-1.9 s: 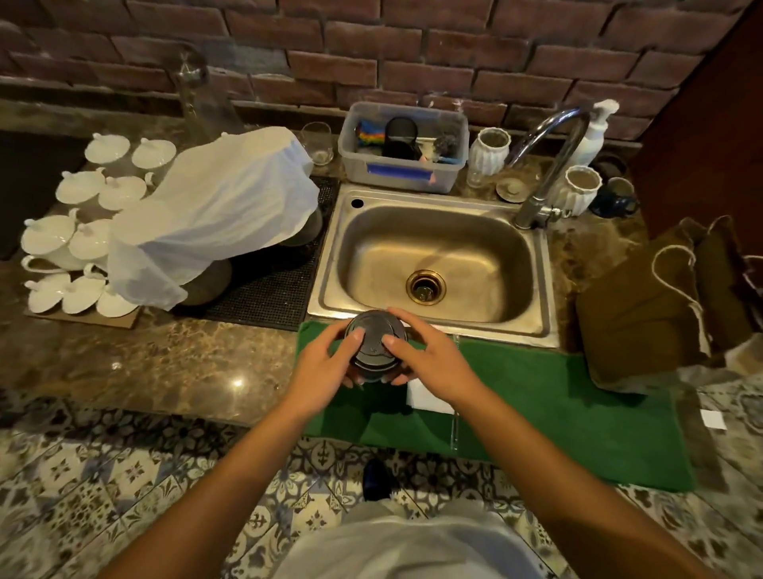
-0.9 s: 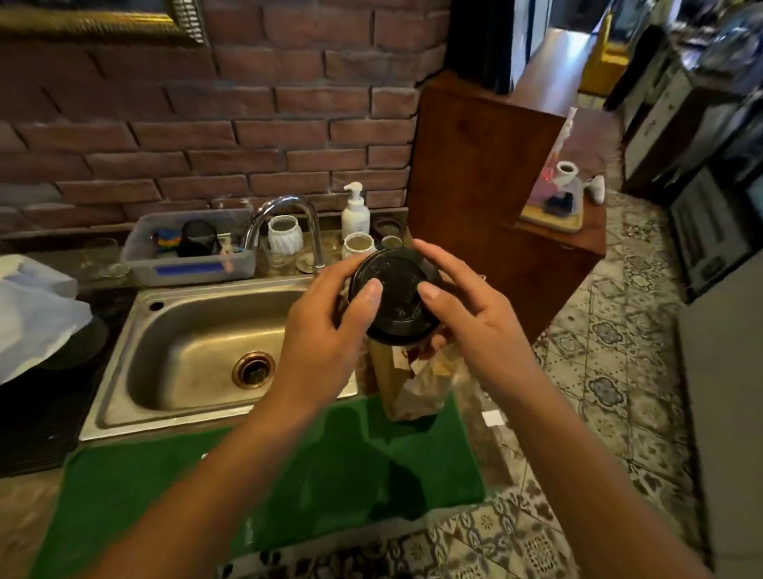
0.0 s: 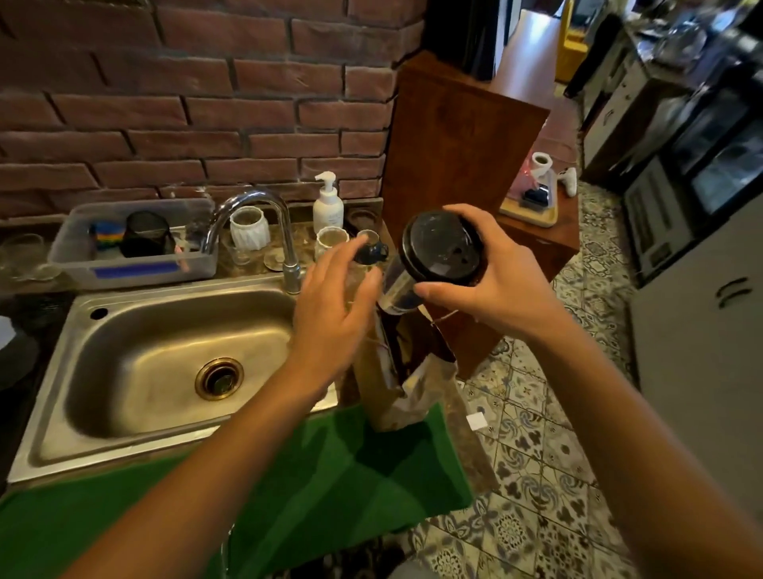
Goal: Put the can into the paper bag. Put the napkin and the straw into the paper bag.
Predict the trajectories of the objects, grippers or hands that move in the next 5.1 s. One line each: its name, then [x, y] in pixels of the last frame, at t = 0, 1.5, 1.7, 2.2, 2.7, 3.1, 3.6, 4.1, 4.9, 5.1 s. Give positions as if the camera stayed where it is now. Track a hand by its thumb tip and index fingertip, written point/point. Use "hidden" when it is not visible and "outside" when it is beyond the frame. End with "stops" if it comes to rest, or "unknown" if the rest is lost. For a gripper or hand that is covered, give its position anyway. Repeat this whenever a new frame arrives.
can with black lid: [434, 257] [390, 310] [388, 326] [390, 337] [381, 340] [380, 332] [388, 324] stops
wrapped straw: [225, 552] [225, 552] [225, 552] [225, 552] [225, 552] [225, 552] [225, 552] [225, 552] [225, 552] [219, 501]
left hand: [374, 271]/[364, 234] [363, 338]/[361, 297] [361, 339]/[353, 287] [361, 339]/[357, 290] [362, 335]/[357, 289] [358, 328]/[349, 283] [365, 318]/[345, 280] [209, 404]/[176, 373] [174, 511]/[132, 485] [178, 510]/[150, 489]
right hand: [420, 291]/[442, 210] [394, 342]/[389, 279] [399, 354]/[380, 294] [391, 361]/[389, 308] [376, 361]/[367, 304] [381, 352]/[371, 302] [391, 318]/[390, 275] [279, 378]/[275, 341] [205, 491]/[238, 453] [203, 497]/[237, 455]

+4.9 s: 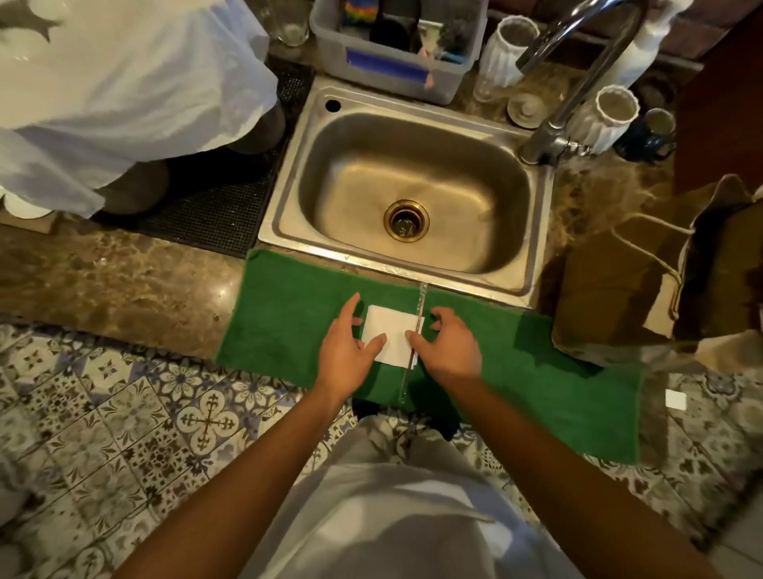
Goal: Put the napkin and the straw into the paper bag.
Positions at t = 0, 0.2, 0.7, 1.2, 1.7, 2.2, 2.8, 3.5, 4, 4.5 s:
white paper napkin: [391, 335] [392, 338] [396, 337] [430, 314] [512, 298] [681, 314] outside [735, 255] [716, 270] [725, 269]
wrapped straw: [415, 340] [414, 342] [418, 342] [460, 327] [593, 301] outside outside outside outside outside
left hand: [383, 332]/[352, 292] [381, 330]/[357, 300] [387, 334]/[381, 288] [410, 311]/[423, 266] [482, 285]/[513, 220] [690, 283]/[691, 190] outside [722, 235]/[718, 170] [690, 242]/[700, 185] [701, 250]/[729, 226]
right hand: [408, 328]/[435, 308] [402, 331]/[432, 309] [417, 341]/[430, 322] [461, 309]/[463, 325] [585, 292]/[558, 286] outside/[723, 311] outside outside outside outside

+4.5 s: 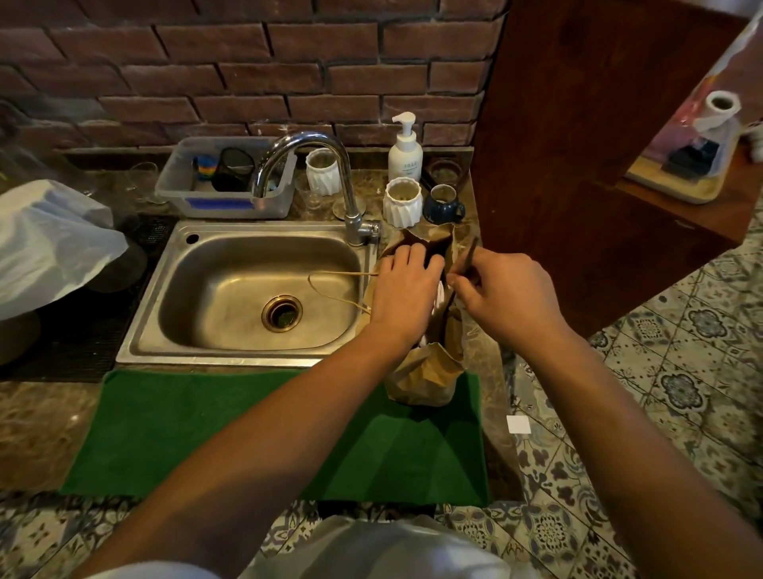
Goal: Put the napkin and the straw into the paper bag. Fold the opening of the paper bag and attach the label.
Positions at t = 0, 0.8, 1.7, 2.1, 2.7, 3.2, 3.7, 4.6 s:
white paper napkin: [438, 298] [435, 290] [422, 296] [422, 296] [422, 296] [422, 296] hidden hidden
wrapped straw: [463, 267] [471, 271] [427, 291] hidden hidden hidden hidden hidden
brown paper bag: [424, 340] [424, 340] [424, 340] [424, 340] [424, 340] [424, 330] [429, 318] [427, 334]
left hand: [423, 287]/[432, 265] [419, 275]/[429, 253] [391, 294]/[372, 245] [387, 305]/[366, 258] [362, 298]/[306, 263] [382, 312]/[358, 273] [422, 319]/[403, 272] [395, 303]/[406, 274]
right hand: [450, 269]/[455, 268] [457, 277]/[461, 274] [418, 306]/[426, 303] [424, 308]/[429, 294] [496, 277]/[544, 238] [403, 361]/[469, 301] [402, 353]/[461, 289] [464, 333]/[479, 275]

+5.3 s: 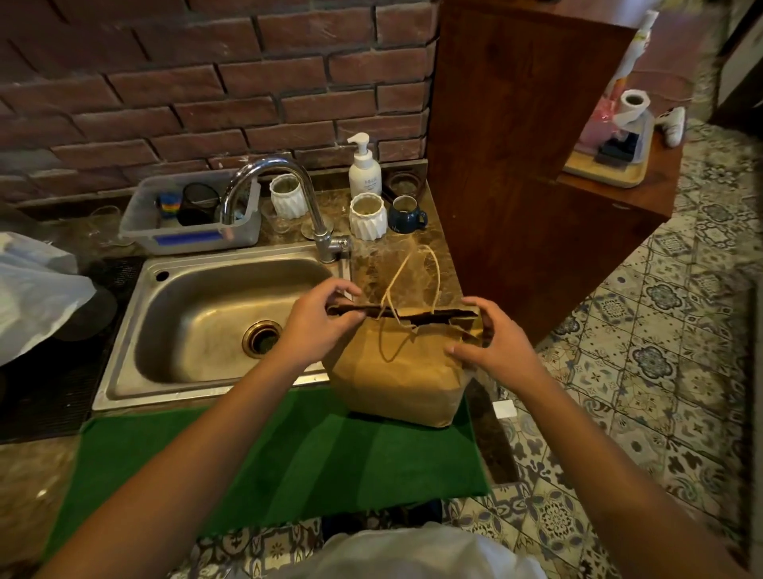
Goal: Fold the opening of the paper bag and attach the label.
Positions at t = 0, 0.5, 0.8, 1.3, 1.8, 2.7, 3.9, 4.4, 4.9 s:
brown paper bag: [399, 358] [403, 368] [394, 366] [392, 382] [388, 393] [386, 394] [385, 384] [391, 377] [388, 376]
left hand: [364, 314]/[361, 294] [356, 338]/[353, 330] [348, 327]/[343, 326] [351, 321]/[354, 322] [337, 319]/[343, 321] [326, 349]/[342, 353] [371, 343]/[378, 328] [349, 345]/[379, 320] [371, 338]/[376, 332]
right hand: [444, 350]/[458, 300] [443, 350]/[446, 296] [447, 349]/[460, 318] [453, 318]/[454, 319] [440, 335]/[440, 321] [449, 362]/[440, 368] [415, 386]/[395, 321] [424, 336]/[401, 323] [418, 336]/[399, 322]

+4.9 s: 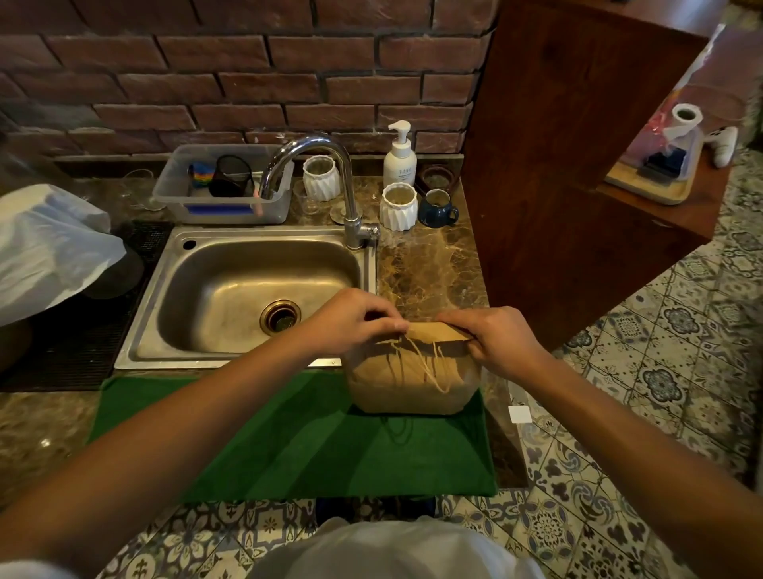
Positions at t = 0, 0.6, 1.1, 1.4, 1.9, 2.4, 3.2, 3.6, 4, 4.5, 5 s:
brown paper bag: [412, 369] [417, 370] [416, 373] [412, 371] [422, 370] [428, 369] [432, 367] [436, 369] [433, 372] [428, 371] [417, 364]
left hand: [404, 329]/[408, 324] [395, 329]/[404, 324] [408, 325]/[403, 333] [416, 336]/[406, 340] [400, 327]/[392, 334] [409, 326]/[400, 338] [413, 342]/[419, 303] [398, 330]/[396, 336] [395, 318]/[397, 325] [395, 318]/[395, 325] [385, 318]/[382, 328]
right hand: [452, 332]/[431, 316] [441, 331]/[431, 320] [424, 329]/[437, 332] [436, 339]/[440, 339] [457, 331]/[454, 334] [467, 333]/[468, 335] [467, 324]/[468, 329] [475, 328]/[472, 330] [491, 331]/[486, 329] [492, 328]/[486, 302] [521, 407]/[530, 423]

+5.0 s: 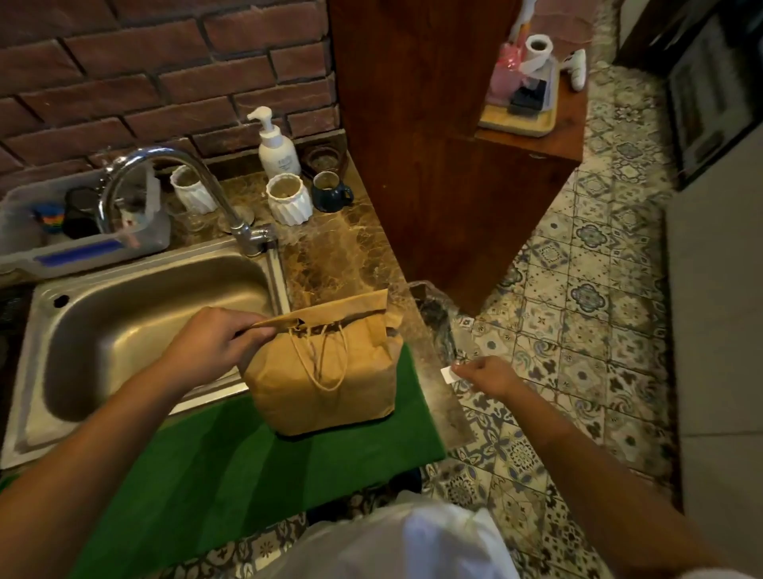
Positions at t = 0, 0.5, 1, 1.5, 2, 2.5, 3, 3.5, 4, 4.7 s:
small white label: [451, 374] [450, 372] [376, 291] [297, 317] [291, 306] [287, 316] [293, 317] [286, 311] [288, 310] hidden
left hand: [273, 329]/[280, 338] [273, 325]/[262, 347] [273, 320]/[268, 337] [272, 317]/[263, 335] [271, 311]/[266, 328] [274, 310]/[265, 326] [276, 308]/[267, 324] [273, 307]/[268, 321] [272, 306]/[271, 318] [285, 304]/[284, 315]
right hand: [451, 366]/[464, 377] [460, 370]/[465, 378] [397, 283]/[395, 277] [309, 302]/[310, 296] [314, 295]/[314, 290] [312, 306]/[313, 302] [306, 304]/[306, 295] [309, 304]/[307, 293] [301, 304]/[315, 298] [298, 304]/[304, 295]

